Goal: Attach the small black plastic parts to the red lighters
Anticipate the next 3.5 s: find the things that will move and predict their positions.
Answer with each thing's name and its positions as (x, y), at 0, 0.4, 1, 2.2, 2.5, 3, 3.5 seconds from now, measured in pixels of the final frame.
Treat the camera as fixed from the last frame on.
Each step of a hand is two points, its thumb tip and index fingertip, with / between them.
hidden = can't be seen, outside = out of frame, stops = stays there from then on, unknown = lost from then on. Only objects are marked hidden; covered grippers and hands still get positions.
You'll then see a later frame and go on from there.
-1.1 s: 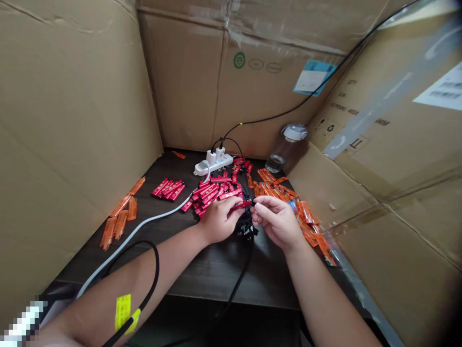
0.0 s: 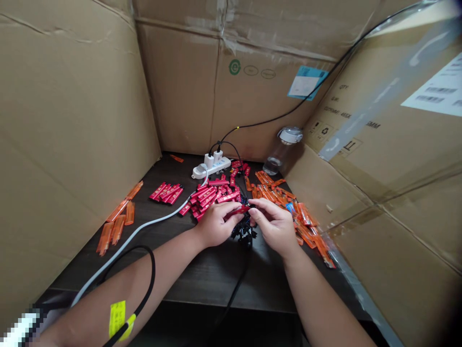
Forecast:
small black plastic part: (248, 205) (250, 205) (247, 204) hidden hidden (262, 206) (259, 205)
left hand: (243, 215)/(246, 210) (248, 218)/(250, 219) (249, 217)/(246, 220) (243, 210)/(235, 224) (241, 209)/(233, 221) (229, 226)/(222, 228) (218, 239)/(217, 235)
right hand: (251, 210)/(246, 203) (254, 210)/(247, 202) (247, 212)/(245, 201) (241, 211)/(241, 215) (242, 208)/(244, 214) (260, 196)/(266, 202) (258, 200)/(261, 203)

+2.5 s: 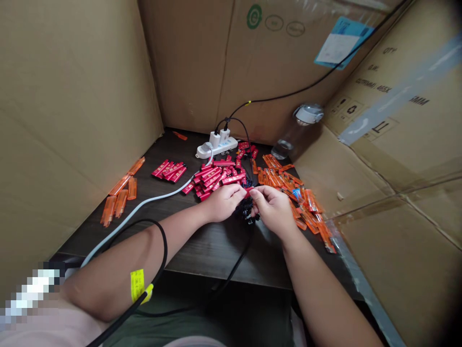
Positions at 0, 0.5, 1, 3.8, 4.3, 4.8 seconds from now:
red lighter: (246, 193) hidden hidden (219, 181) (224, 185) (227, 183)
small black plastic part: hidden (270, 189) (266, 188) hidden (241, 185) (249, 178)
left hand: (248, 191)/(239, 202) (233, 207)/(226, 208) (222, 219)/(220, 215) (240, 185)/(222, 191) (242, 194)/(235, 199) (235, 181)/(234, 187)
right hand: (250, 189)/(250, 196) (269, 179)/(274, 184) (265, 183)/(269, 185) unknown

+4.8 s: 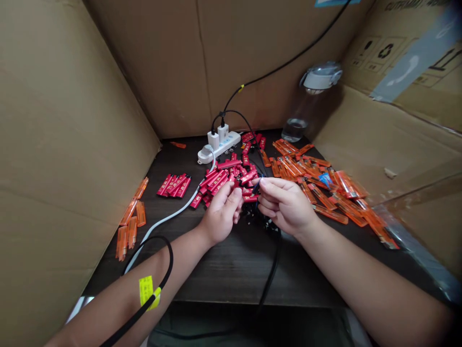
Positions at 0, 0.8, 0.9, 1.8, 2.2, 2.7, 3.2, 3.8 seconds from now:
red lighter: (234, 191) (246, 194) (246, 191) (247, 194) (247, 195) (247, 195) (249, 195) (237, 190)
small black plastic part: (259, 181) (256, 180) (253, 182) (253, 189) (252, 190) (252, 190) (253, 190) hidden
left hand: (243, 188)/(244, 193) (254, 198)/(253, 191) (253, 198)/(253, 190) (257, 201)/(260, 193) (254, 200)/(256, 192) (256, 201)/(259, 192) (256, 202)/(259, 196) (246, 192)/(243, 196)
right hand: (260, 182)/(256, 186) (261, 178)/(254, 181) (257, 180)/(252, 187) (259, 192)/(251, 194) (255, 194)/(253, 195) (257, 196)/(253, 197) (262, 193)/(257, 190) (254, 190)/(251, 177)

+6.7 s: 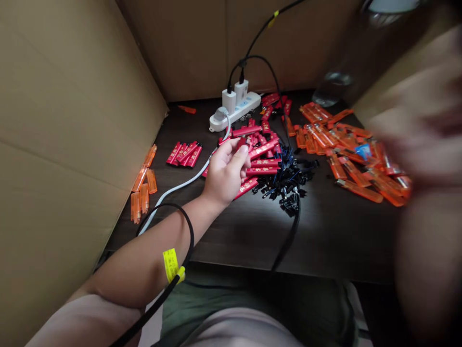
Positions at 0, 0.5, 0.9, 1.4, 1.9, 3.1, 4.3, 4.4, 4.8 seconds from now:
red lighter: (240, 147) (246, 156) (250, 164) (255, 161) (261, 175) (265, 166) (273, 166) (273, 166) (272, 170)
small black plastic part: hidden hidden hidden (293, 160) (291, 167) (287, 159) (279, 162) stops
left hand: (248, 145)/(250, 150) (262, 155)/(259, 157) (267, 166)/(265, 162) (271, 162)/(266, 171) (276, 177)/(277, 173) (267, 171)/(272, 160) (268, 172)/(279, 162) (268, 173)/(279, 162) (268, 175)/(280, 167)

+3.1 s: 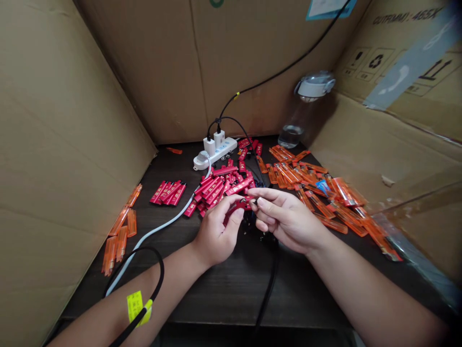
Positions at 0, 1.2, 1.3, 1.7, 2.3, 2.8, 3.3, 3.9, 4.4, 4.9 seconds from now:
red lighter: (239, 206) (245, 206) (245, 206) (244, 210) (238, 202) (236, 215) (236, 205) (243, 204) stops
left hand: (241, 211)/(245, 200) (242, 212)/(250, 203) (242, 213)/(250, 203) (242, 215)/(251, 207) (242, 203)/(243, 189) (244, 204)/(245, 194) (240, 201)/(241, 191) (245, 205)/(247, 194) (247, 211)/(253, 198) (249, 208)/(252, 196)
right hand: (257, 200)/(252, 194) (253, 203)/(243, 200) (252, 204)/(243, 201) (250, 209)/(243, 206) (261, 209)/(250, 199) (255, 201)/(256, 203) (259, 201)/(248, 195) (249, 208)/(246, 198) (249, 207)/(244, 213) (252, 209)/(242, 210)

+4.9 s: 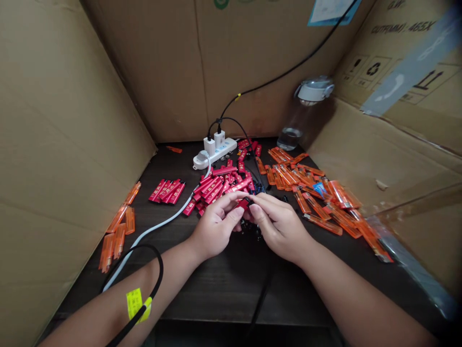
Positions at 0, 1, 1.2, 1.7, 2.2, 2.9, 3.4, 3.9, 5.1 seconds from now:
red lighter: (243, 205) (242, 208) (240, 209) (238, 211) (243, 208) (243, 217) (243, 219) (242, 211) (180, 181)
small black plastic part: (249, 200) (249, 201) (248, 202) (246, 205) (250, 203) (250, 210) (249, 212) (249, 206) hidden
left hand: (248, 207)/(250, 195) (248, 214)/(249, 202) (246, 213)/(248, 201) (243, 215)/(245, 205) (249, 213)/(246, 203) (247, 225)/(248, 213) (242, 227)/(247, 212) (254, 218)/(247, 207) (186, 183)/(185, 175)
right hand: (250, 208)/(240, 209) (246, 208)/(246, 224) (246, 207)/(245, 225) (244, 208)/(243, 227) (252, 210)/(249, 224) (250, 217)/(254, 229) (248, 218)/(251, 229) (256, 207)/(251, 222) (251, 206)/(253, 220)

